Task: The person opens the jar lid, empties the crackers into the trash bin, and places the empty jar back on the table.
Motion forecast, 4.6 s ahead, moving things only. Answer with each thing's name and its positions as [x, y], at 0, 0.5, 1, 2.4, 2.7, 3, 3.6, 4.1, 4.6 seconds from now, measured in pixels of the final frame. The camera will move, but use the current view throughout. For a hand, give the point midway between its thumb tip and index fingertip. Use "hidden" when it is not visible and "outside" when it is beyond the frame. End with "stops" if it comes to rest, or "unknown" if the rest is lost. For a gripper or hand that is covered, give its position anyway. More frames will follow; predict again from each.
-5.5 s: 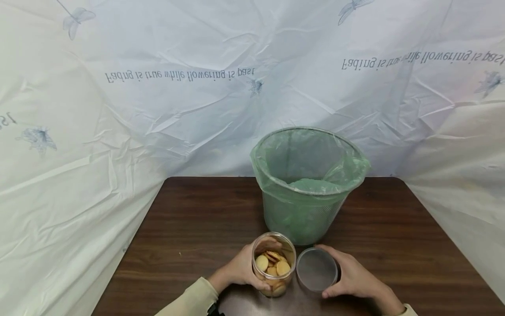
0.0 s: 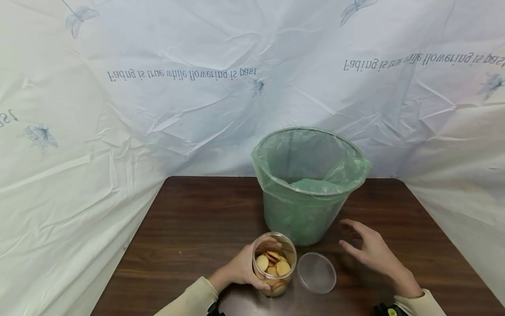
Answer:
right hand: [343, 234] [347, 229] [353, 221] [362, 206] [364, 201] [368, 194] [370, 183] [369, 175] [370, 171]

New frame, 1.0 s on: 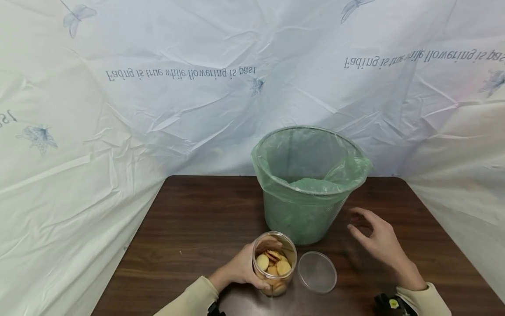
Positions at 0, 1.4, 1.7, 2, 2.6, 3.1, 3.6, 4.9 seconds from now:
right hand: [354, 220] [363, 205] [365, 201] [369, 193] [371, 182] [370, 174] [371, 170] [388, 156]

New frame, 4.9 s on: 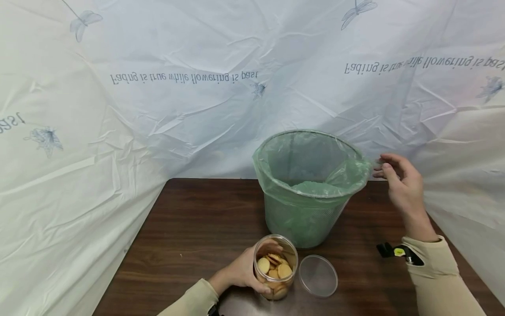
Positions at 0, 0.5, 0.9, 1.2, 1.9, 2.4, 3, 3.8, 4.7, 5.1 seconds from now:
clear plastic jar of crackers: [275, 267] [275, 267] [276, 268] [276, 267] [276, 267] [275, 267] [274, 264] [276, 265] [267, 254] [258, 246]
left hand: [277, 269] [277, 268] [277, 268] [277, 268] [278, 268] [277, 267] [276, 265] [278, 267] [268, 255] [260, 248]
right hand: [387, 159] [386, 158] [375, 158] [370, 160] [367, 161] stops

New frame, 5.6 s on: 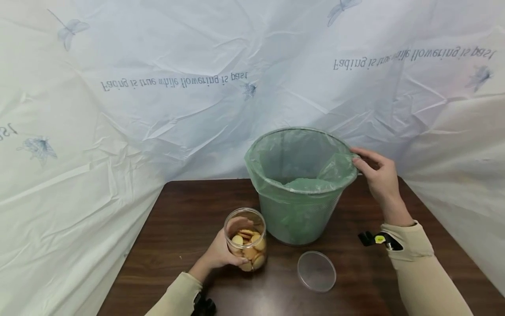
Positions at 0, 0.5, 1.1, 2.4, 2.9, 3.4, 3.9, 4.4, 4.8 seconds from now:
clear plastic jar of crackers: [246, 240] [243, 238] [232, 229] [226, 217] [221, 211] [220, 205] [218, 202] [217, 197] [216, 194]
left hand: [248, 242] [245, 240] [235, 230] [229, 217] [224, 211] [222, 205] [220, 201] [220, 196] [219, 194]

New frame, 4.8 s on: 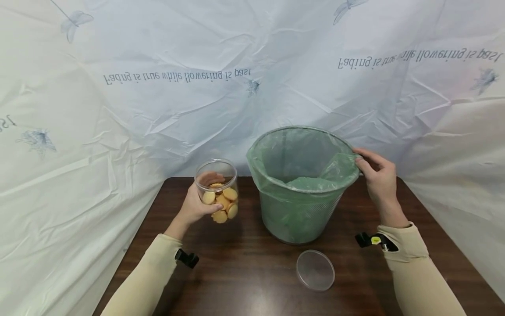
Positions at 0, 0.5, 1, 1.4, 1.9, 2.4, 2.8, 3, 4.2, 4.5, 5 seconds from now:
clear plastic jar of crackers: [218, 190] [218, 187] [216, 182] [213, 178] [214, 176] [213, 174] [212, 169] [212, 169] [209, 164] [210, 163] [214, 161]
left hand: [220, 190] [219, 187] [216, 183] [214, 179] [215, 177] [214, 174] [212, 170] [213, 170] [210, 164] stops

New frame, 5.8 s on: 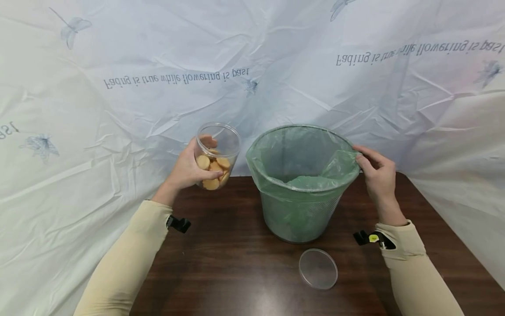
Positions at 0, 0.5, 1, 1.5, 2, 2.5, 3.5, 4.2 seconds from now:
clear plastic jar of crackers: [217, 156] [219, 155] [223, 153] [225, 147] [226, 143] [230, 140] [233, 138] [236, 136]
left hand: [217, 157] [219, 156] [223, 153] [225, 149] [227, 145] [228, 141] [232, 137] [234, 137]

